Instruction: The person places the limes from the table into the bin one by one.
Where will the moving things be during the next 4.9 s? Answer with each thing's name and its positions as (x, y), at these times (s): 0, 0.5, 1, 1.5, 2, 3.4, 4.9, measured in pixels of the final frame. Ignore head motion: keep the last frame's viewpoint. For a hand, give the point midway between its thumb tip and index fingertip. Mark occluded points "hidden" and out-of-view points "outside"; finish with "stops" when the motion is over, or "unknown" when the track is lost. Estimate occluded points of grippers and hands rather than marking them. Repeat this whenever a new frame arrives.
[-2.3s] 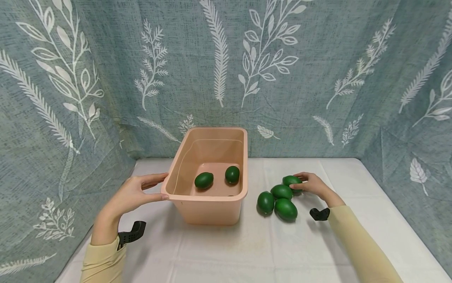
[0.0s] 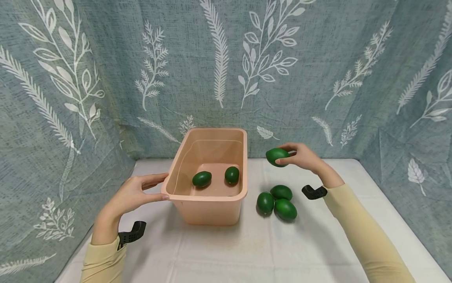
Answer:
green lime: (278, 157) (259, 150) (236, 152) (221, 151) (218, 184) stops
right hand: (266, 154) (247, 147) (225, 149) (210, 149) (219, 147) (265, 175) (276, 206)

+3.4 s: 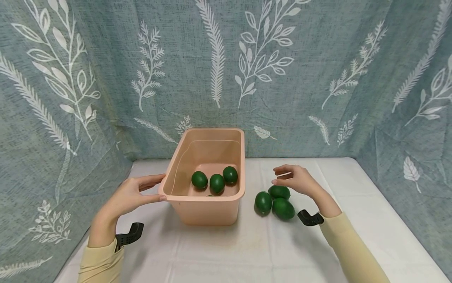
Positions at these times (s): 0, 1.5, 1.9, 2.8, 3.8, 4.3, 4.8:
green lime: (283, 208) (283, 208) (282, 209) (286, 203) (278, 172) (268, 161) (252, 151)
right hand: (262, 175) (273, 205) (272, 206) (276, 200) (268, 171) (259, 159) (244, 149)

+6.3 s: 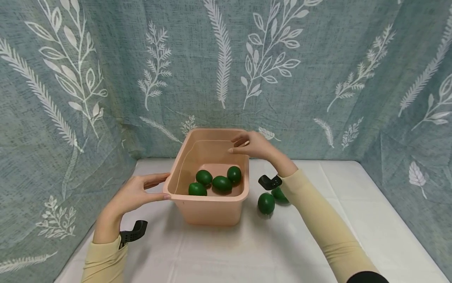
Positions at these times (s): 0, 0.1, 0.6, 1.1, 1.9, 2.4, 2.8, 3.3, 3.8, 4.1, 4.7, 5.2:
green lime: (280, 195) (280, 195) (280, 195) (280, 195) (280, 195) (283, 195) (283, 194) (284, 192) (284, 185) (284, 180) (278, 167) (269, 157)
right hand: (221, 146) (225, 147) (248, 153) (263, 165) (274, 181) (273, 189) (272, 190) (273, 187) (274, 180) (273, 175) (267, 163) (258, 154)

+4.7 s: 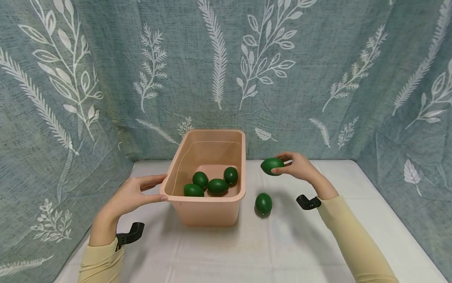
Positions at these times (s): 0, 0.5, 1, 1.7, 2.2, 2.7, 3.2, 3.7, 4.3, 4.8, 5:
green lime: (273, 167) (263, 157) (252, 151) (229, 148) (219, 185) stops
right hand: (263, 163) (254, 155) (242, 149) (221, 145) (210, 143) (226, 145) (243, 155) (252, 169) (258, 187) (254, 196) (252, 197)

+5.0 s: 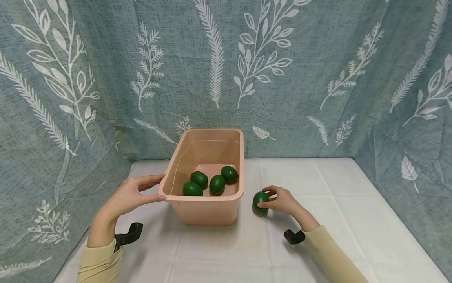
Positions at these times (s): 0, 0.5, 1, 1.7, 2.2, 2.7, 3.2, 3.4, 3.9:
green lime: (261, 202) (260, 202) (265, 196) (267, 174) (263, 157) (249, 150) (231, 146) (224, 145) (200, 162)
right hand: (250, 195) (250, 196) (253, 189) (255, 169) (253, 153) (237, 146) (220, 142) (213, 140) (218, 133)

